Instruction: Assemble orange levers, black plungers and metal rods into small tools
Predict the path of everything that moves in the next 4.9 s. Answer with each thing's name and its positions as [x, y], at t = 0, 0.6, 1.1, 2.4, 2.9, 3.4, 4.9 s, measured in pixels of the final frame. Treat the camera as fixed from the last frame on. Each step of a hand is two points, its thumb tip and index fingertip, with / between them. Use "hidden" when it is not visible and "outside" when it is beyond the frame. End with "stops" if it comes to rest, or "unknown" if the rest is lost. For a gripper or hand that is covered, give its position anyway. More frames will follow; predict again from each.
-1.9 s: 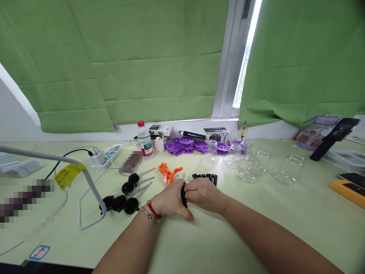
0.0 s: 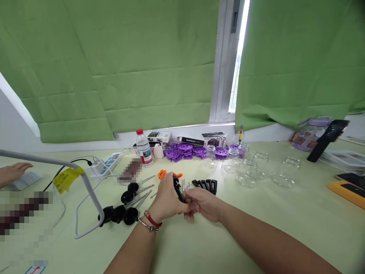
black plunger tool with orange lever: [179, 190] [176, 180] [189, 165] [192, 167] stops
black round plunger with metal rod: [131, 215] [131, 215] [131, 215] [131, 215] [131, 215] [142, 198] [166, 184]
orange lever: [179, 176] [179, 176] [179, 176] [179, 176] [179, 176] [179, 176] [190, 169]
left hand: [191, 207]/[178, 176] [174, 177]/[171, 169] [170, 175]/[166, 169] [183, 192]/[187, 192] unknown
right hand: [183, 193]/[184, 207] [185, 192]/[186, 197] [202, 168]/[199, 170] [161, 193]/[156, 185] unknown

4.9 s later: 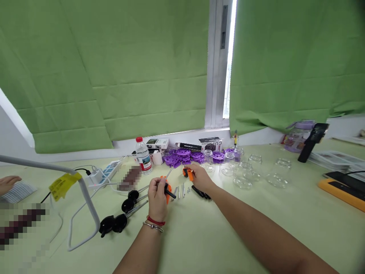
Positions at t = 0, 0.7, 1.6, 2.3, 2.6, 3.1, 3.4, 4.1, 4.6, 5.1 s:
black round plunger with metal rod: [168, 190] [189, 190] [188, 191] [188, 194] [193, 200] [196, 202] [198, 207] [199, 208] [200, 208] [184, 189]
orange lever: [190, 174] [227, 175] [218, 188] [215, 189] [208, 196] [204, 199] [200, 204] [199, 205] [194, 193] [189, 183]
left hand: [164, 178]/[164, 182] [197, 187]/[193, 186] [197, 193]/[195, 190] [200, 201]/[195, 192] [203, 208]/[199, 197] [208, 212]/[203, 200] [213, 221]/[204, 202] [194, 191]/[207, 201] [203, 202]/[206, 203] [184, 182]/[186, 180]
right hand: [191, 174]/[184, 168] [223, 178]/[219, 170] [218, 184]/[213, 181] [218, 193]/[214, 183] [213, 202]/[208, 195] [209, 203]/[207, 201] [207, 207]/[203, 205] [206, 210]/[202, 207] [208, 207]/[201, 206] [209, 201]/[207, 196]

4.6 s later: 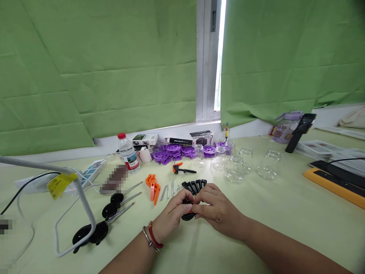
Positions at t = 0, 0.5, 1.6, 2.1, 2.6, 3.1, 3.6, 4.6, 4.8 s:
black round plunger with metal rod: [188, 212] [170, 191] [155, 184] [156, 184] [172, 194] [179, 200] [181, 202] stops
orange lever: [180, 195] [176, 184] [158, 176] [159, 176] [177, 186] [185, 193] [186, 195] stops
small metal rod: hidden hidden hidden hidden [179, 178] [178, 184] [179, 188] stops
left hand: [191, 205]/[195, 204] [170, 182]/[173, 180] [152, 176]/[153, 176] [152, 177]/[154, 176] [171, 181]/[174, 181] [175, 183]/[184, 186] [176, 184]/[186, 190] [178, 185]/[187, 192] [179, 186]/[187, 194]
right hand: [196, 209]/[188, 209] [198, 202]/[195, 197] [166, 208]/[168, 207] [165, 210]/[167, 211] [186, 172]/[183, 172] [182, 180]/[179, 179] [180, 184]/[178, 182] [180, 187]/[181, 183] [180, 188]/[180, 186]

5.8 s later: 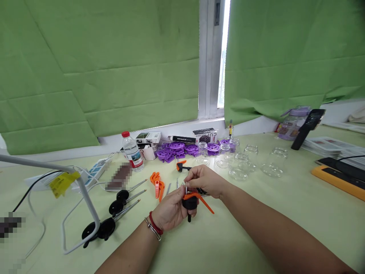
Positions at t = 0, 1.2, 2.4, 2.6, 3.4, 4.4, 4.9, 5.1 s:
black round plunger with metal rod: [190, 202] [186, 199] [173, 178] [176, 180] [179, 187] [168, 182] stops
orange lever: [197, 196] [196, 196] [174, 169] [176, 171] [179, 174] [166, 170] stops
left hand: [184, 184]/[194, 193] [180, 181]/[192, 188] [170, 175]/[172, 170] [174, 178]/[176, 171] [179, 178]/[183, 183] [171, 173]/[169, 178] stops
right hand: [185, 185]/[188, 183] [185, 193]/[182, 196] [188, 178]/[184, 172] [184, 183]/[175, 176] [185, 187]/[175, 185] [192, 183]/[194, 185] [190, 181]/[189, 180] [191, 181]/[188, 179]

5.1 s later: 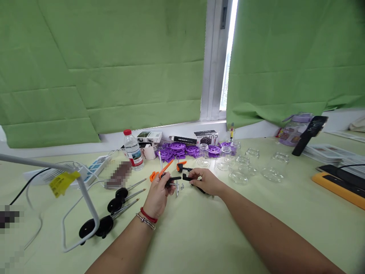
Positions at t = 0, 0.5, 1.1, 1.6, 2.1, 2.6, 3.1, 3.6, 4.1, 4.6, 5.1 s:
black round plunger with metal rod: [168, 180] [168, 182] [166, 180] [166, 180] [164, 179] [163, 173] [164, 172] [166, 172] [170, 173] [173, 174] [176, 176]
orange lever: [166, 167] [168, 168] [169, 169] [169, 170] [168, 168] [168, 167] [167, 166] [162, 170] [168, 169] [171, 169] [174, 171]
black plastic tube: [187, 178] [187, 181] [182, 184] [181, 186] [180, 185] [176, 186] [176, 187] [179, 188] [185, 191] [186, 193] [186, 194]
left hand: [170, 172]/[170, 175] [172, 173]/[172, 177] [171, 173]/[169, 177] [171, 175]/[169, 179] [166, 173]/[162, 174] [164, 176]/[162, 166] [166, 177]/[161, 165] [174, 180]/[165, 164] [191, 203]/[167, 162] unknown
right hand: [191, 182]/[188, 180] [189, 181]/[187, 186] [186, 185]/[187, 191] [182, 186]/[182, 192] [182, 182]/[182, 190] [177, 186]/[179, 193] [177, 184]/[176, 194] [178, 183]/[179, 194] [182, 180]/[180, 192] [180, 181]/[179, 192] [179, 183]/[180, 192]

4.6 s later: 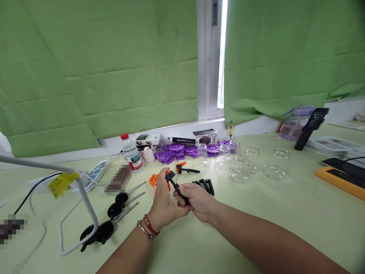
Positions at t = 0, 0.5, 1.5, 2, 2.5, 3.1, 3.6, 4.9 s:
black round plunger with metal rod: [170, 177] [173, 179] [175, 184] [175, 184] [161, 176] [159, 176] [164, 178] [169, 190]
orange lever: [168, 172] [171, 174] [174, 178] [173, 179] [159, 172] [157, 172] [161, 173] hidden
black plastic tube: [183, 196] [183, 197] [183, 201] [185, 200] [171, 189] [168, 187] [172, 189] [173, 199]
right hand: [176, 184]/[176, 194] [176, 185]/[178, 195] [177, 192]/[177, 199] [177, 192]/[179, 201] [183, 177]/[179, 177] [182, 192]/[180, 192] [182, 191]/[182, 194] [180, 191]/[178, 196]

